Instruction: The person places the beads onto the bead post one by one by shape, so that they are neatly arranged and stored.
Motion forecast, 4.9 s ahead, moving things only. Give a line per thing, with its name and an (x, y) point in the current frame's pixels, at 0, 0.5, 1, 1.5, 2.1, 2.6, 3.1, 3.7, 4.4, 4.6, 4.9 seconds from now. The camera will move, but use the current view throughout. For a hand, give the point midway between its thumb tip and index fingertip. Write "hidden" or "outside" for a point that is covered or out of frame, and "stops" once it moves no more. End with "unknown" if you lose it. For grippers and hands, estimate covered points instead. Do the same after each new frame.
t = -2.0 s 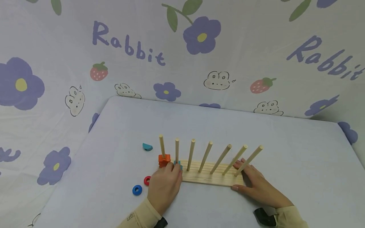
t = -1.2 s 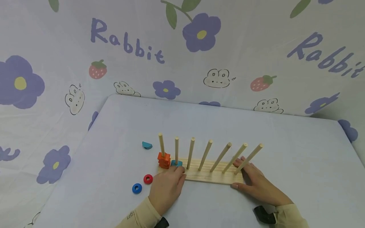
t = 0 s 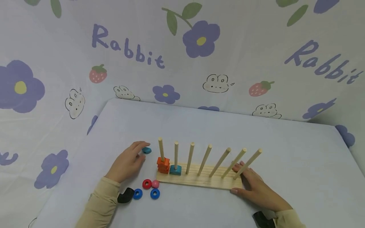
teal half-round bead: (147, 150) (145, 152) (143, 152) (137, 137) (156, 136) (175, 142) (176, 142) (178, 146) (177, 159) (176, 162) (177, 164)
left hand: (153, 147) (153, 148) (148, 150) (143, 138) (159, 140) (176, 146) (178, 147) (178, 148) (180, 159) (181, 160) (182, 162)

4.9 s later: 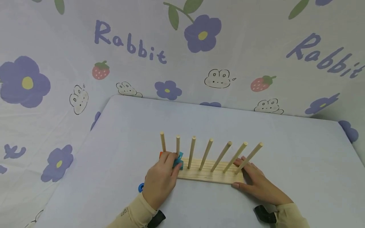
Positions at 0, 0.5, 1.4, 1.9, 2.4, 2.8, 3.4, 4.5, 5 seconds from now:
blue ring bead: (141, 187) (141, 187) (141, 187) (141, 187) (141, 187) (144, 186) (143, 180) (189, 137) (196, 138)
left hand: (184, 157) (184, 160) (183, 160) (168, 161) (153, 176) (154, 178) (153, 176) (193, 137) (199, 138)

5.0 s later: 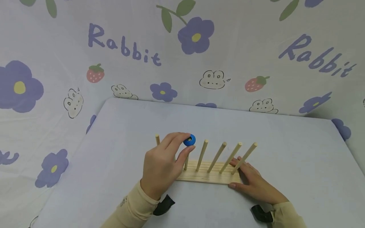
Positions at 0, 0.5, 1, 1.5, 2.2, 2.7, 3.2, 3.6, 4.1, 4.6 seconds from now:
blue ring bead: (189, 140) (188, 148) (187, 158) (187, 165) stops
blue ring bead: (153, 189) (153, 189) (153, 189) (153, 189) (153, 189) (154, 191) (155, 192) (156, 193) (155, 184) (172, 159)
left hand: (194, 139) (192, 147) (193, 157) (190, 163) (191, 166) (191, 171) (170, 187) (165, 188) (164, 179) (178, 157)

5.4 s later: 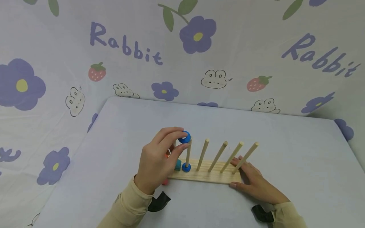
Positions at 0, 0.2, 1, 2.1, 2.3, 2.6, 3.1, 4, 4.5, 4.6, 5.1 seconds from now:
blue ring bead: (184, 137) (186, 135) (189, 154) (187, 165) stops
red ring bead: (147, 180) (147, 180) (147, 180) (147, 180) (147, 180) (147, 180) (147, 180) (153, 154) (182, 142) (186, 140) (191, 138)
left hand: (190, 138) (191, 137) (193, 155) (192, 166) (188, 171) (166, 173) (155, 173) (161, 153) (186, 141) (189, 139) (195, 139)

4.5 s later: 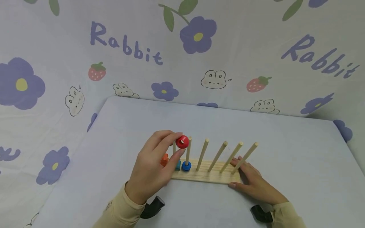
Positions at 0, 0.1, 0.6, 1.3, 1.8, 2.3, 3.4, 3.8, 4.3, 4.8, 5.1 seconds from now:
red ring bead: (182, 142) (186, 139) (191, 138) (192, 140) (187, 154) (187, 161) stops
pink round bead: (164, 181) (164, 181) (164, 181) (164, 181) (164, 181) (164, 181) (164, 181) (163, 182) (169, 182) (185, 164) (195, 147)
left hand: (186, 141) (189, 139) (195, 138) (195, 141) (191, 155) (191, 161) (166, 180) (169, 178) (176, 177) (194, 160) (200, 146)

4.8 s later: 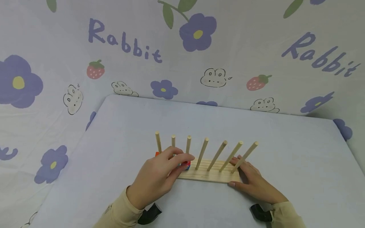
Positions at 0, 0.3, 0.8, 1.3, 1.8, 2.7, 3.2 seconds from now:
pink round bead: (184, 163) (194, 146) (205, 135) (208, 138) (204, 145) (198, 166) (197, 167)
left hand: (193, 159) (200, 145) (209, 135) (211, 135) (205, 146) (203, 165) (202, 167)

